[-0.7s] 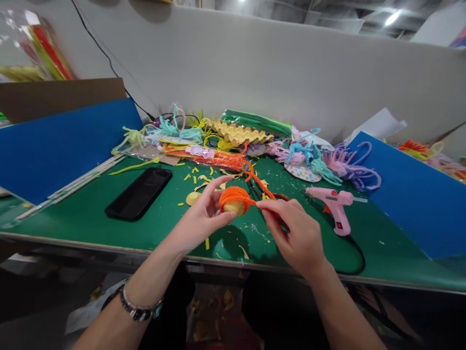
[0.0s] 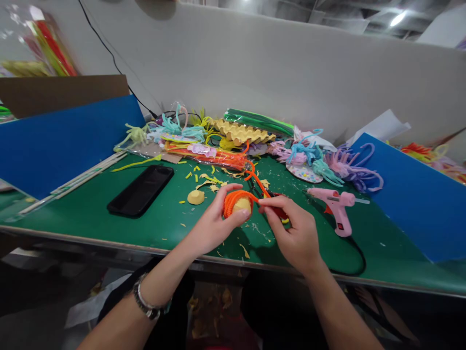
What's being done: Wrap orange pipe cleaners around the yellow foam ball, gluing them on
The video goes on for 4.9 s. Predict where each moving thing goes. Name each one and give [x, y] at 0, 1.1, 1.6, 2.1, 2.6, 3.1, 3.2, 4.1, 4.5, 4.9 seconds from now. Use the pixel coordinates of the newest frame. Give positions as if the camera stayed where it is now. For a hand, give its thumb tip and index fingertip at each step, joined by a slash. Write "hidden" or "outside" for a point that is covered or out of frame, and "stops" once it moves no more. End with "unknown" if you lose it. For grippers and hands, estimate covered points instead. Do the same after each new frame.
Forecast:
yellow ball wrapped in orange pipe cleaner: [239, 204] [247, 220] [247, 219] [247, 220] [246, 223] [244, 220] [243, 219] [244, 221] [250, 226] [254, 230]
left hand: [249, 209]/[244, 190] [241, 221]/[247, 209] [244, 221]/[248, 206] [242, 219]/[254, 206] [241, 221]/[256, 209] [239, 219]/[252, 206] [239, 221]/[252, 205] [242, 217]/[253, 208] [242, 199]/[263, 207] [249, 207]/[267, 213]
right hand: [266, 208]/[257, 207] [272, 214]/[264, 217] [268, 213]/[260, 217] stops

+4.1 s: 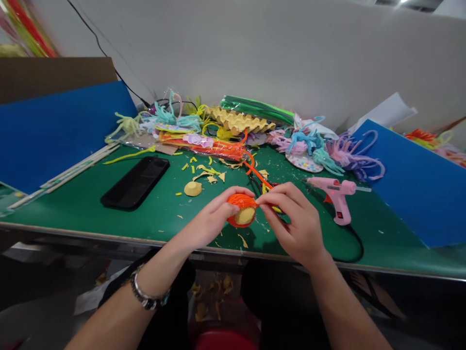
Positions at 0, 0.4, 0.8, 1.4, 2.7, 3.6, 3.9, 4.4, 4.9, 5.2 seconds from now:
yellow ball wrapped in orange pipe cleaner: [242, 211] [248, 216] [253, 220] [250, 216] [254, 212] [251, 213] [247, 219] [261, 238] [261, 226] [259, 224]
left hand: [240, 207]/[252, 198] [240, 189]/[262, 197] [247, 196]/[266, 203] [244, 192]/[262, 201] [243, 206]/[247, 210] [230, 204]/[235, 205] [233, 186]/[238, 188] [247, 195]/[259, 215] [257, 200]/[272, 213] [260, 214]/[266, 210]
right hand: [264, 204]/[255, 206] [266, 202]/[259, 206] [267, 204]/[258, 206] [263, 206]/[256, 208] [265, 197]/[260, 201] [266, 200]/[261, 204] [262, 205]/[256, 207] [260, 206]/[252, 210] [274, 200]/[263, 203] [272, 199]/[263, 203]

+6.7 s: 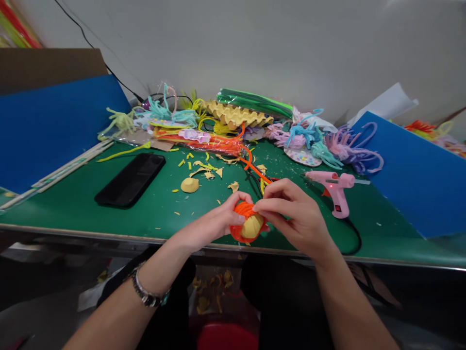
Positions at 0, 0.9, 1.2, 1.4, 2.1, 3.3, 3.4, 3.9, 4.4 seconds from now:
yellow ball wrapped in orange pipe cleaner: [248, 224] [247, 222] [245, 220] [249, 223] [258, 225] [257, 223] stops
left hand: [246, 221]/[250, 206] [240, 222]/[254, 201] [241, 216]/[255, 197] [246, 220]/[258, 198] [252, 242]/[273, 203] [250, 241]/[270, 196] [254, 246]/[272, 197] [258, 243]/[270, 201] [263, 249]/[273, 200]
right hand: [262, 208]/[253, 213] [271, 207]/[264, 209] [268, 204]/[260, 209] [268, 202]/[259, 207] [276, 195]/[267, 199] stops

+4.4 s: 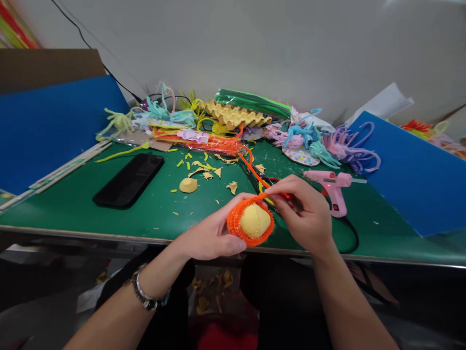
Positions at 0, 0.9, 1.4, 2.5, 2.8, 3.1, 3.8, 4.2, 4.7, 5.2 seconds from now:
yellow ball wrapped in orange pipe cleaner: [251, 222] [251, 223] [249, 222] [252, 218] [250, 219] [253, 221] [265, 197] [261, 197] [265, 194] [266, 195]
left hand: [260, 247]/[271, 199] [251, 246]/[271, 206] [250, 243]/[271, 202] [250, 241]/[270, 198] [249, 239]/[267, 197] [262, 252]/[275, 212] [248, 208]/[245, 194] [244, 199]/[244, 203] [235, 191]/[233, 197] [206, 162]/[203, 171]
right hand: [271, 194]/[264, 198] [271, 194]/[264, 199] [270, 194]/[263, 199] [271, 193]/[264, 197] [275, 198]/[264, 192] [255, 260]/[251, 181] [256, 219]/[267, 172] [254, 217]/[261, 175] [258, 214]/[267, 174] [260, 215]/[266, 175]

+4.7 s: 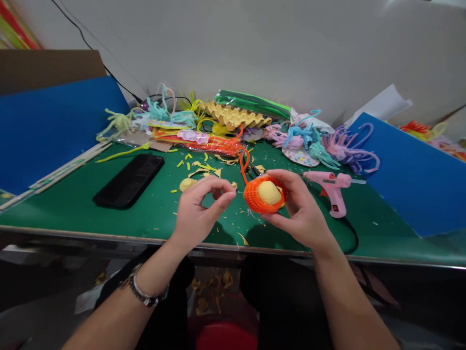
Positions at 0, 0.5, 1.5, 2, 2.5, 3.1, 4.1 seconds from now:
yellow ball wrapped in orange pipe cleaner: [265, 194] [266, 195] [261, 195] stops
left hand: [235, 192]/[233, 198] [206, 163]/[203, 171] [239, 199]/[232, 209] [231, 184]/[226, 188] [240, 200]/[234, 207] [237, 218]/[226, 230] [219, 180]/[210, 201]
right hand: [258, 215]/[267, 175] [259, 215]/[266, 175] [255, 213]/[260, 178] [253, 212]/[254, 181] stops

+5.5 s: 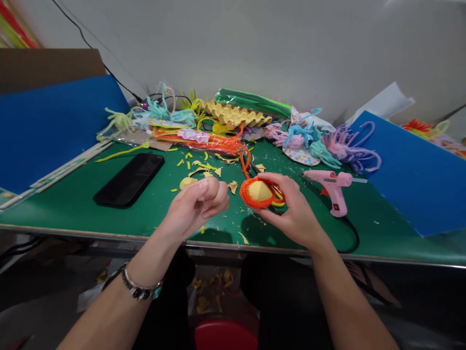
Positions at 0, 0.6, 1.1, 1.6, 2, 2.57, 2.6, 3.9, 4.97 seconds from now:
yellow ball wrapped in orange pipe cleaner: [258, 193] [258, 192] [259, 192] [252, 204] [245, 215] [243, 213] [243, 214] [232, 202] [230, 186]
pink hot glue gun: [334, 186] [334, 186] [334, 186] [334, 186] [334, 186] [334, 186] [334, 186] [334, 186] [323, 175]
left hand: [220, 183]/[199, 206] [204, 170]/[219, 173] [224, 184]/[226, 176] [225, 175]/[234, 179] [240, 198]/[255, 197] [234, 213]/[252, 202] [234, 214]/[253, 204] [220, 192]/[242, 192] [227, 187]/[232, 173]
right hand: [255, 206]/[256, 181] [256, 206]/[256, 180] [256, 206]/[257, 180] [251, 217]/[248, 186] [250, 223]/[237, 195] [260, 208]/[252, 192] [260, 206]/[253, 196] [331, 185]/[336, 183] [307, 192]/[313, 187]

